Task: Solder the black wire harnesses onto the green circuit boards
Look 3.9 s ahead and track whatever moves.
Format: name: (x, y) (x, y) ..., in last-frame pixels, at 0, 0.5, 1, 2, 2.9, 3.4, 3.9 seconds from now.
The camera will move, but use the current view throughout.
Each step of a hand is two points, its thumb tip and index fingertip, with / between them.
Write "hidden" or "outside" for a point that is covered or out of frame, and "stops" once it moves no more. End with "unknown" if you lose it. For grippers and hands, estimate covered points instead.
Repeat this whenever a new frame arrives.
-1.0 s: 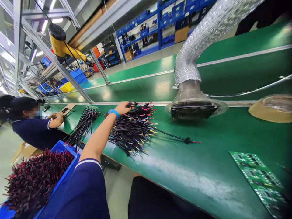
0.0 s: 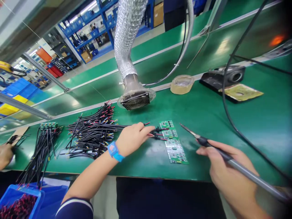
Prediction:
soldering iron: (228, 159) (225, 200) (215, 200) (208, 197) (216, 177) (220, 200) (240, 194)
black wire harness with red tip: hidden (132, 147) (133, 148) (134, 149) (134, 153) stops
left hand: (151, 135)/(150, 128) (168, 160)/(163, 159) (170, 162)/(167, 162) (169, 161)/(167, 163) (171, 161)/(173, 167) stops
right hand: (206, 146)/(205, 141) (211, 187)/(207, 187) (198, 185)/(195, 189) (192, 182)/(190, 189) (197, 165)/(198, 163) (202, 188)/(198, 186) (222, 187)/(224, 187)

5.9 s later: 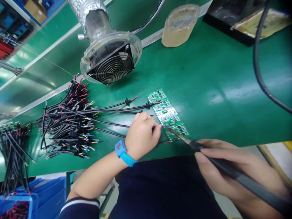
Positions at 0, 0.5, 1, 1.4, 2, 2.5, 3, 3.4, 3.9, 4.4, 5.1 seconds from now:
soldering iron: (226, 167) (223, 164) (222, 165) (228, 165) (230, 150) (219, 145) (212, 145) (207, 145) (205, 143) (208, 142) (226, 134)
black wire harness with red tip: hidden (118, 112) (118, 112) (118, 112) (112, 112) (112, 113) (115, 118) (116, 117) (116, 117) (116, 117) (112, 117)
left hand: (160, 125)/(158, 131) (161, 128)/(160, 129) (160, 130)/(160, 131) (159, 132)/(159, 131) (150, 115)/(147, 115) (149, 117)/(146, 118) (151, 115)/(150, 119) (150, 116)/(150, 119) (151, 116)/(151, 119) (151, 116)/(151, 120) (153, 98)/(151, 100)
right hand: (194, 150)/(199, 151) (197, 151)/(201, 155) (195, 152)/(200, 153) (202, 152)/(208, 155) (197, 137)/(208, 134) (188, 134)/(195, 132) (182, 133)/(187, 132) (182, 134)/(187, 132) (180, 131)/(184, 129) (180, 131)/(185, 128) (192, 122)/(199, 119)

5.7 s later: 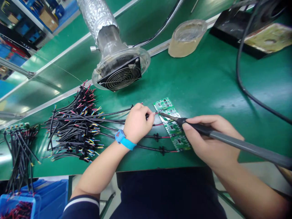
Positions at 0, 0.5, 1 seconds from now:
soldering iron: (211, 134) (211, 134) (201, 137)
right hand: (185, 122)/(187, 122) (185, 122)/(188, 122) (178, 125)/(180, 123)

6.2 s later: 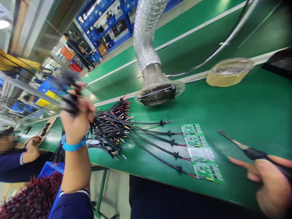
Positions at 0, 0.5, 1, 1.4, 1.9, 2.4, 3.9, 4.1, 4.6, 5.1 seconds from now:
bunch of black harnesses with yellow and blue tips: (73, 97) (152, 126) stops
black harness with yellow and blue tips: hidden hidden hidden (150, 132) (161, 143) (162, 145) (163, 145) stops
left hand: (86, 104)/(93, 100) (161, 134)/(178, 123) (177, 141)/(173, 141) (178, 140)/(180, 141) (220, 169)/(222, 170) (224, 173)/(225, 175) (223, 169)/(225, 176) (222, 169)/(225, 177) (221, 168)/(223, 176) (220, 169)/(222, 175)

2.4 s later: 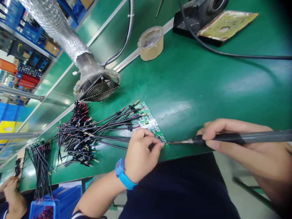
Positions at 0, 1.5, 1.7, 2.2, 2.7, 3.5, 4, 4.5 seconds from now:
soldering iron: (230, 138) (226, 136) (225, 137) (223, 137) (220, 138) (222, 133) (219, 134) (218, 134)
right hand: (204, 138)/(208, 141) (203, 135)/(207, 137) (202, 135)/(207, 138) (201, 138)/(206, 139) (200, 136)/(204, 138) (202, 131)/(206, 134) (198, 133)/(200, 134) (198, 135)/(200, 135)

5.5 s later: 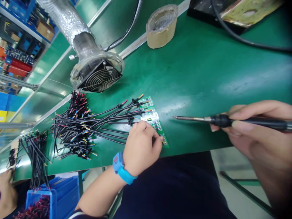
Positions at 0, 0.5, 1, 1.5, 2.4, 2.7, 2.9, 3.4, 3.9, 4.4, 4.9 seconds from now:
soldering iron: (244, 122) (236, 124) (234, 138) (234, 138) (226, 140) (224, 140) (223, 140) (231, 136) (222, 136) (219, 135) (228, 133)
black harness with yellow and blue tips: hidden (107, 126) (110, 130) (115, 130) (118, 131) stops
left hand: (162, 137)/(159, 141) (134, 121)/(134, 122) (150, 132)/(150, 133) (151, 127)/(153, 130) (156, 131)/(157, 136) (156, 130)/(157, 136) (155, 131)/(158, 135) (156, 131)/(157, 136) (154, 130)/(157, 133) stops
right hand: (227, 123)/(236, 118) (217, 126)/(225, 119) (208, 134)/(212, 134) (211, 132)/(213, 134) (204, 137)/(207, 139) (200, 138)/(202, 139) (201, 137)/(204, 138) (210, 133)/(214, 133) (199, 133)/(201, 134) (198, 133)/(199, 133) (206, 131)/(209, 131)

